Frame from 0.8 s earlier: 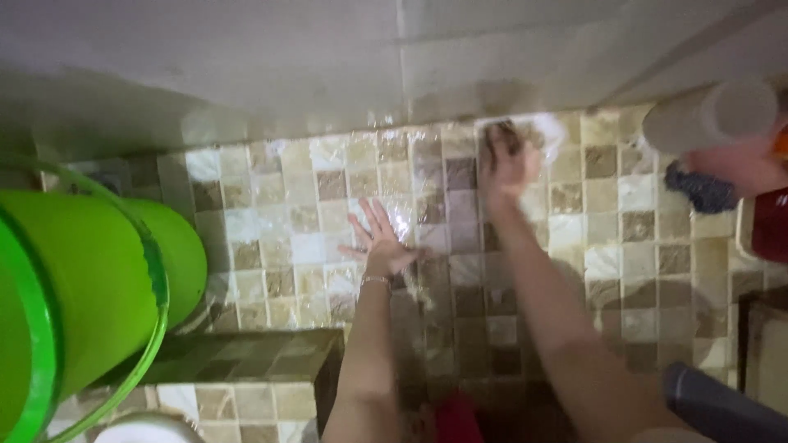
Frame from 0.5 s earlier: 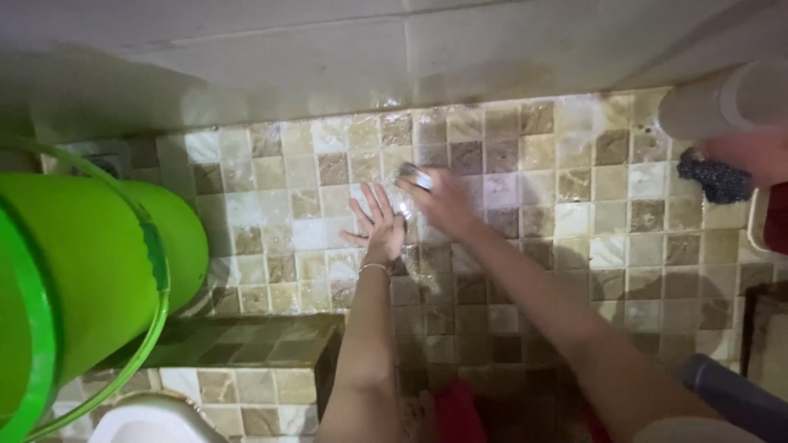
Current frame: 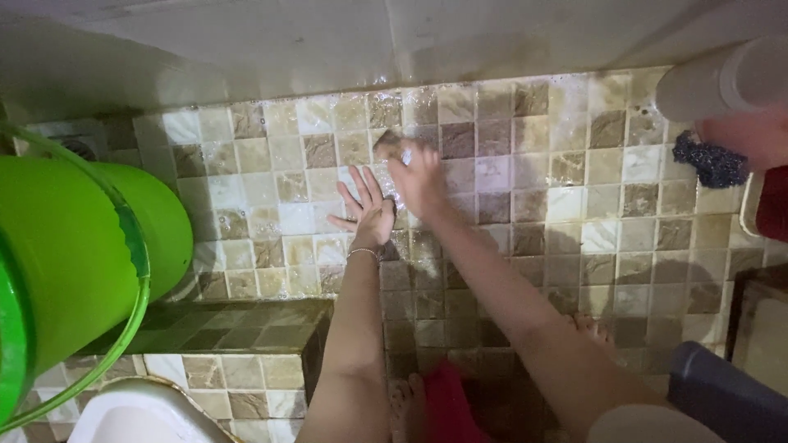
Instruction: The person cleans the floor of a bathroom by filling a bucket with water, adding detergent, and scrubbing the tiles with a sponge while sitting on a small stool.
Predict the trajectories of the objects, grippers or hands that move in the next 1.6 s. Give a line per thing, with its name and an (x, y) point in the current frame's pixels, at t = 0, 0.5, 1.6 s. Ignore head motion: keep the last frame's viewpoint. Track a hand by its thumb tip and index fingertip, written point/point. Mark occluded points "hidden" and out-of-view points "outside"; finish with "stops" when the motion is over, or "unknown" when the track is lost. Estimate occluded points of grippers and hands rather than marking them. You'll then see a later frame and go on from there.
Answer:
small scrubbing sponge: (392, 148) (491, 103) (540, 148)
right hand: (398, 170)/(397, 168) (496, 99)/(497, 114) (505, 157)/(511, 149)

